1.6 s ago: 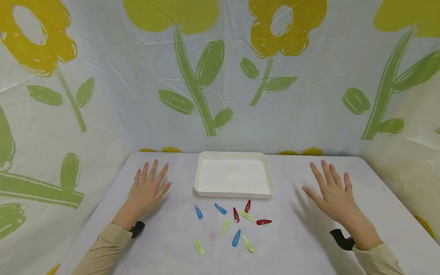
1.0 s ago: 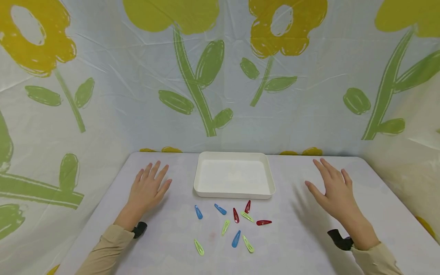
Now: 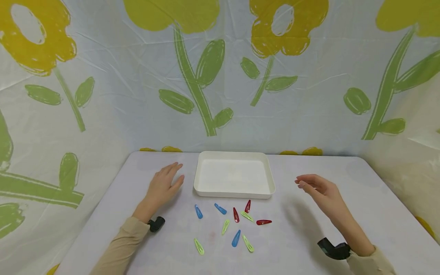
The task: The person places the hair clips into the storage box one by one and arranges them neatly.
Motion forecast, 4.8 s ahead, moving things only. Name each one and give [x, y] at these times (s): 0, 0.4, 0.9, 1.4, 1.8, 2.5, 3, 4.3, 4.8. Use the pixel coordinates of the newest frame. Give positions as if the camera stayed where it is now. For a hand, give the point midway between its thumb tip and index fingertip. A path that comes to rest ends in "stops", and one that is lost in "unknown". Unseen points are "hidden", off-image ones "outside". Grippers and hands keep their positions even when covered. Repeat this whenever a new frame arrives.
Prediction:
left hand: [183, 172] [193, 169] [197, 177] [200, 182] [200, 184] [197, 189] [199, 186] stops
right hand: [300, 182] [291, 188] [279, 199] [271, 207] [266, 214] [264, 219] [264, 220] [266, 225] [267, 224]

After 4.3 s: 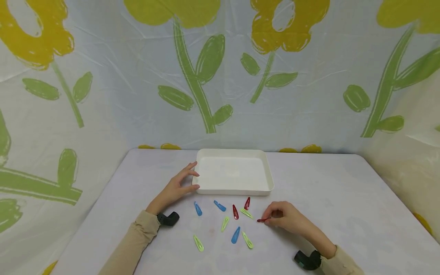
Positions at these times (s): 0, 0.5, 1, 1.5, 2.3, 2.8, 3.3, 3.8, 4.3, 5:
red hair clip: [263, 220] [263, 218] [264, 220] [265, 221] [264, 217] [264, 207] [265, 194] [260, 182] [254, 173] [241, 159]
right hand: [265, 222] [266, 221] [267, 222] [272, 227] [269, 221] [264, 211] [264, 197] [260, 187] [252, 176] [240, 161]

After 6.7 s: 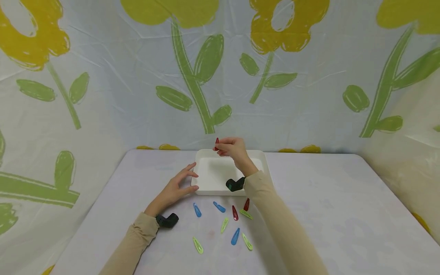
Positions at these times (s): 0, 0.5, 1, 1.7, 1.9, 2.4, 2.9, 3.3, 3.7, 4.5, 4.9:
red hair clip: [217, 144] [217, 152] [214, 159] [215, 166] stops
right hand: [217, 145] [217, 153] [215, 160] [215, 166] [216, 167] [216, 167] [215, 168] [215, 169] [215, 167] [221, 161] [223, 165]

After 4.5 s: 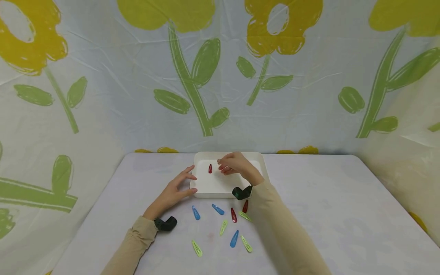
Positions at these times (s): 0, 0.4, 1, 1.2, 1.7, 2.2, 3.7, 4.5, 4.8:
red hair clip: [234, 215] [234, 215] [234, 215] [234, 215] [234, 215] [234, 215] [228, 212] [224, 188] [224, 180]
right hand: [219, 163] [221, 167] [226, 187] [229, 196] [233, 215] [233, 215] [227, 213] [225, 189] [224, 181]

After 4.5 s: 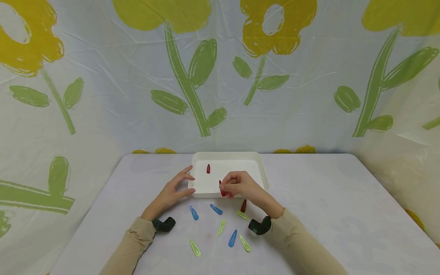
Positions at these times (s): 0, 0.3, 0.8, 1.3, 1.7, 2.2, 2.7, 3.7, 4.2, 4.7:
red hair clip: [222, 188] [221, 179] [220, 166] [218, 158] [216, 155] [218, 156] [221, 158] [219, 167] stops
right hand: [222, 189] [222, 180] [221, 166] [218, 159] [217, 156] [219, 156] [222, 159] [220, 167] stops

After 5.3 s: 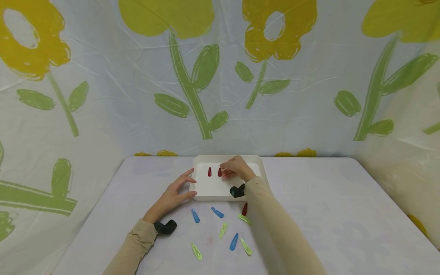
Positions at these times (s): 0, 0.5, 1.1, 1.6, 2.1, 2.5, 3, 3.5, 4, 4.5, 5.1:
right hand: [222, 169] [219, 168] [223, 172] [219, 180] [216, 192] [216, 200] [214, 205] [214, 211] [216, 214] stops

